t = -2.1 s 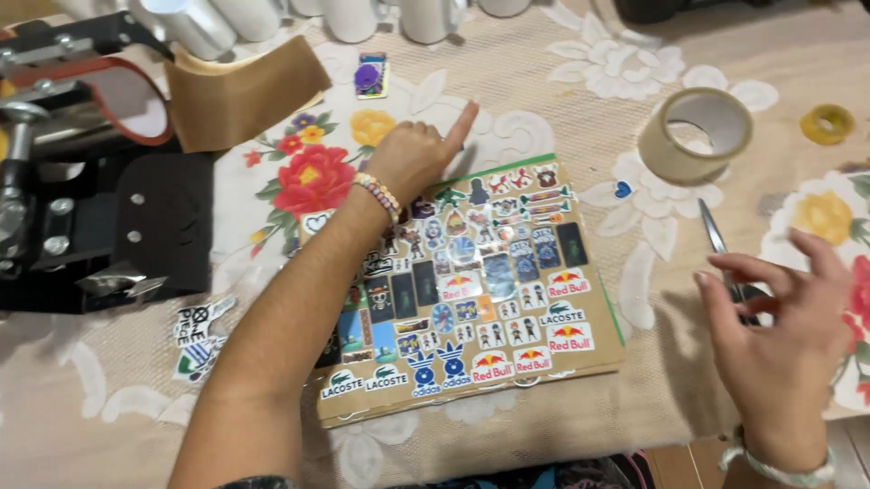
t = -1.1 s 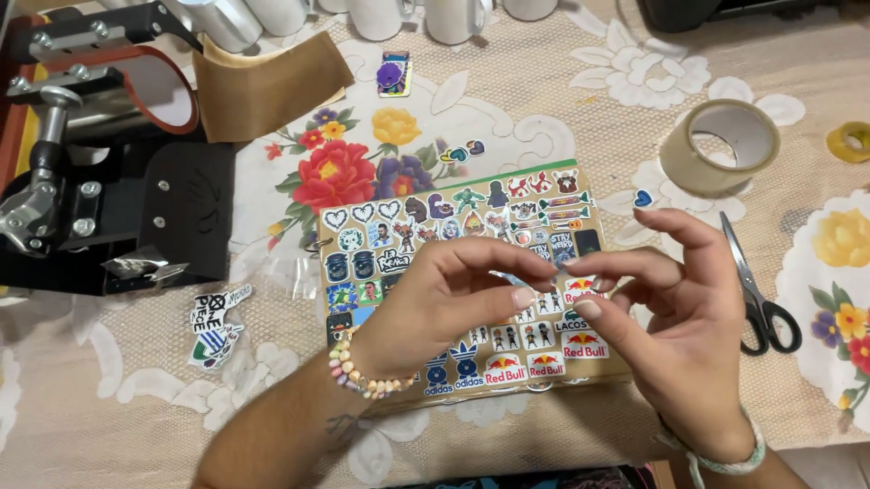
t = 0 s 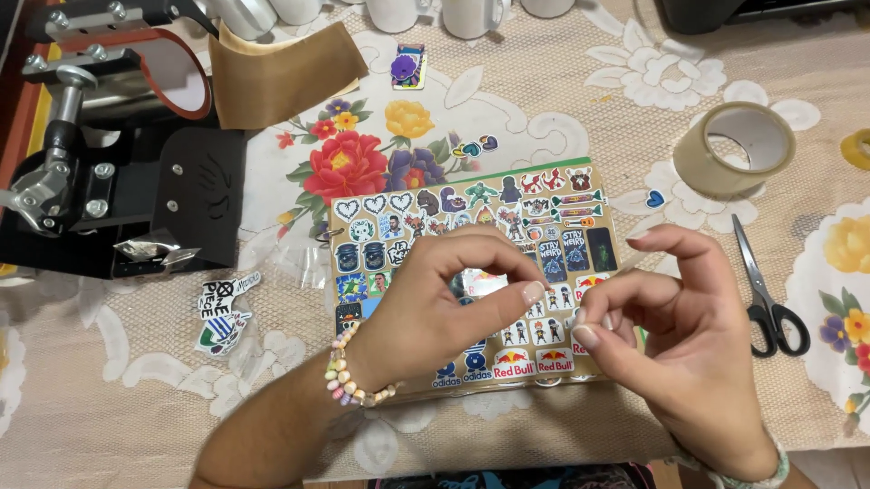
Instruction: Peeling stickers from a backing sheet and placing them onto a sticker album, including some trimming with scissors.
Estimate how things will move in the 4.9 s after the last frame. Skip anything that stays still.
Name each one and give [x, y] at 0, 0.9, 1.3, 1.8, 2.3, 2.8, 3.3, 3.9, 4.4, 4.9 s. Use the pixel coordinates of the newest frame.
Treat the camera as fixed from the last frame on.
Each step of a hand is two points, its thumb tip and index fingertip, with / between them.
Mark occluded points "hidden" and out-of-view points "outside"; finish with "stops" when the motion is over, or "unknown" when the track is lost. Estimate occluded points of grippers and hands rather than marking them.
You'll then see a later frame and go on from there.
black-handled scissors: [761, 296] [761, 296] [761, 296] [761, 296] [761, 296] [761, 296] [761, 296] [761, 296] [761, 296] [782, 284]
small piece of clear tape: [585, 318] [603, 287] [593, 276] [554, 291] [567, 322] [565, 338] [536, 324] [519, 306] [522, 285] [514, 286]
left hand: [541, 289]/[544, 287] [587, 303]/[600, 285] [578, 287]/[574, 271] [549, 288]/[547, 286] [550, 353]/[549, 343] [543, 358]/[540, 342] [519, 328]/[518, 301] [517, 301]/[509, 304] [518, 291]/[516, 286] [508, 294]/[506, 289]
right hand: [580, 331]/[635, 250] [636, 330]/[724, 295] [622, 330]/[695, 298] [602, 307]/[707, 252] [600, 313]/[640, 315] [609, 286]/[677, 278] [555, 331]/[614, 239] [620, 287]/[692, 226] [768, 346]/[821, 295] [765, 341]/[816, 295]

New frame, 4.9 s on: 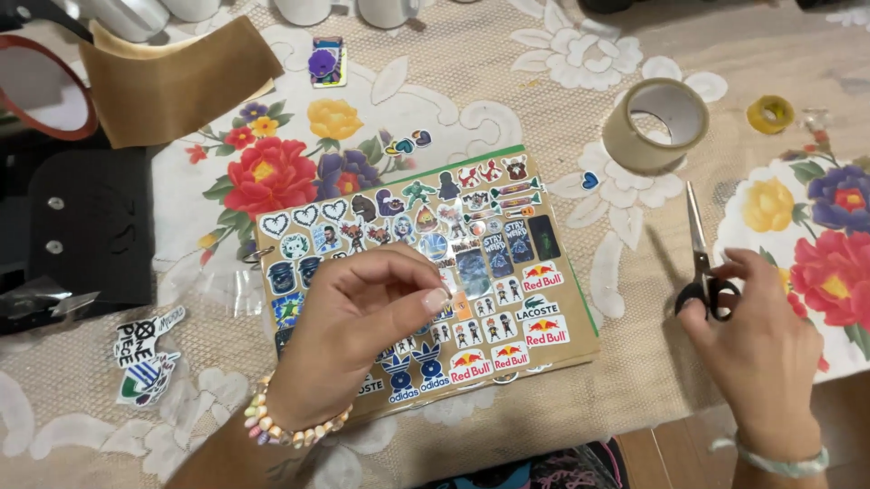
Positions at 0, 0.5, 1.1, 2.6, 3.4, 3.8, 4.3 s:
black-handled scissors: [701, 265] hidden hidden [479, 316] [659, 244] stops
small piece of clear tape: [450, 291] [459, 304] [464, 291] [463, 288] [517, 325] [528, 318] hidden
left hand: [444, 300]/[443, 295] [451, 311]/[448, 301] [447, 306]/[455, 287] [447, 295]/[455, 287] [505, 329]/[517, 323] [509, 325]/[520, 318] [586, 215]/[575, 218]
right hand: [698, 304]/[737, 256] [599, 327]/[692, 325] [503, 421]/[540, 280] [532, 341]/[646, 266] [579, 320]/[661, 229] [552, 322]/[616, 228] [782, 289]/[752, 274]

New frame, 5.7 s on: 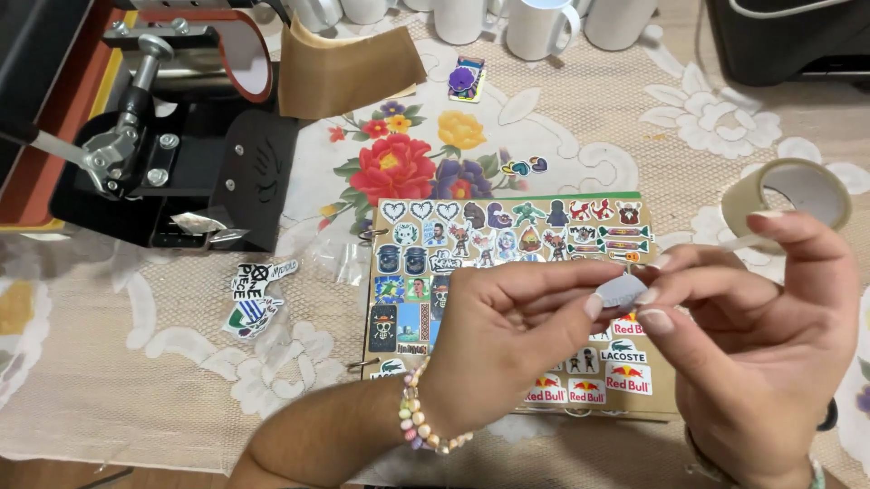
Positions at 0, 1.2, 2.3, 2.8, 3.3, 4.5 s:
blue heart sticker: [620, 291] [614, 280] [609, 274] [612, 277] [611, 276] [608, 264]
left hand: [601, 308]/[615, 271] [588, 307]/[610, 270] [583, 299]/[573, 205] [582, 299]/[567, 200] [584, 302]/[566, 204] [585, 279]/[573, 191]
right hand: [651, 312]/[763, 232] [629, 286]/[764, 219] [635, 293]/[775, 235] [633, 283]/[766, 227] [631, 285]/[764, 226] [690, 251]/[671, 252]

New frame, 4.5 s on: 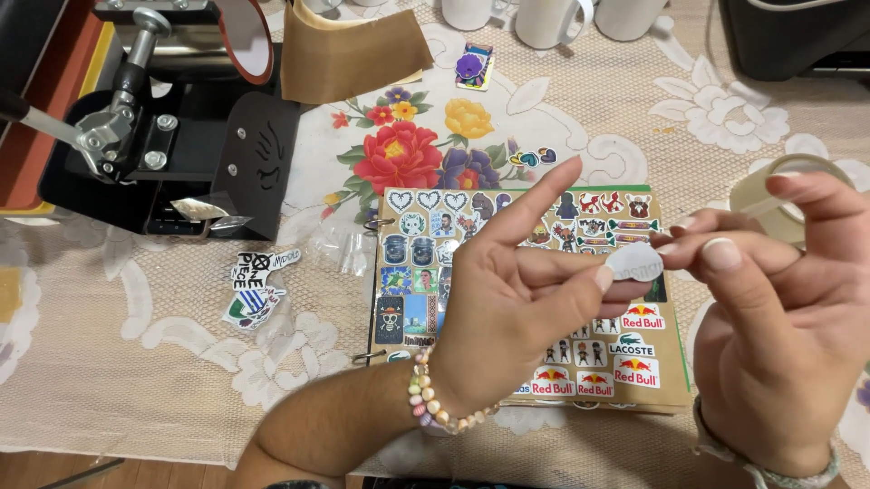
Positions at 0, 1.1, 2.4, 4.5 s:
black-handled scissors: hidden hidden [865, 371] [710, 311]
blue heart sticker: [633, 262] [644, 283] hidden hidden
small piece of clear tape: hidden hidden [622, 308] [488, 291]
left hand: [613, 278]/[594, 186] [606, 297]/[586, 177] [611, 315]/[624, 303] [478, 293]/[459, 234]
right hand: [719, 250]/[697, 250] [676, 297]/[764, 208] [799, 404]/[619, 309] [680, 332]/[685, 302]

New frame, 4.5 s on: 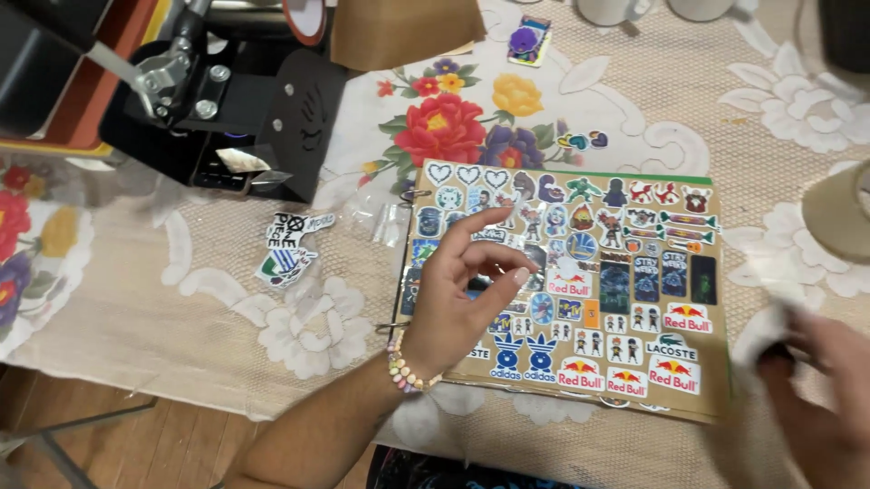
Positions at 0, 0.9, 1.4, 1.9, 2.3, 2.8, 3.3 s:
black-handled scissors: [780, 319] [596, 304] [605, 305] [615, 309] [679, 317] [779, 317] [779, 312]
small piece of clear tape: [534, 270] [537, 272] [530, 264] [535, 277] [579, 288] [601, 300] [605, 297]
left hand: [523, 272]/[510, 209] [531, 275]/[506, 205] [513, 267]/[480, 216] [520, 281]/[479, 217] [541, 315]/[523, 214] [553, 346]/[538, 223] [556, 346]/[545, 230]
right hand: [739, 340]/[751, 306] [638, 333]/[610, 301] [631, 331]/[615, 301] [641, 338]/[628, 304] [667, 335]/[669, 287] [785, 352]/[791, 317] [619, 311]/[614, 294]

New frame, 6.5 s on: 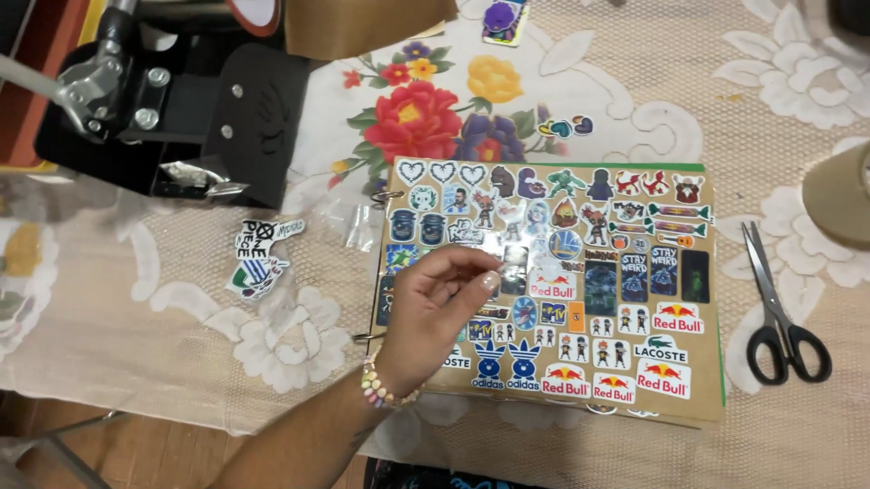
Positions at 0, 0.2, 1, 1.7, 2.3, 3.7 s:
black-handled scissors: [775, 312] [775, 312] [770, 314] [809, 347] [612, 441] [565, 361]
small piece of clear tape: [502, 274] [511, 289] [523, 302] [547, 335] [583, 382] [543, 334]
left hand: [496, 284]/[499, 264] [502, 295]/[509, 279] [511, 310]/[518, 293] [534, 342]/[535, 326] [569, 386]/[572, 371] [542, 347]/[548, 346]

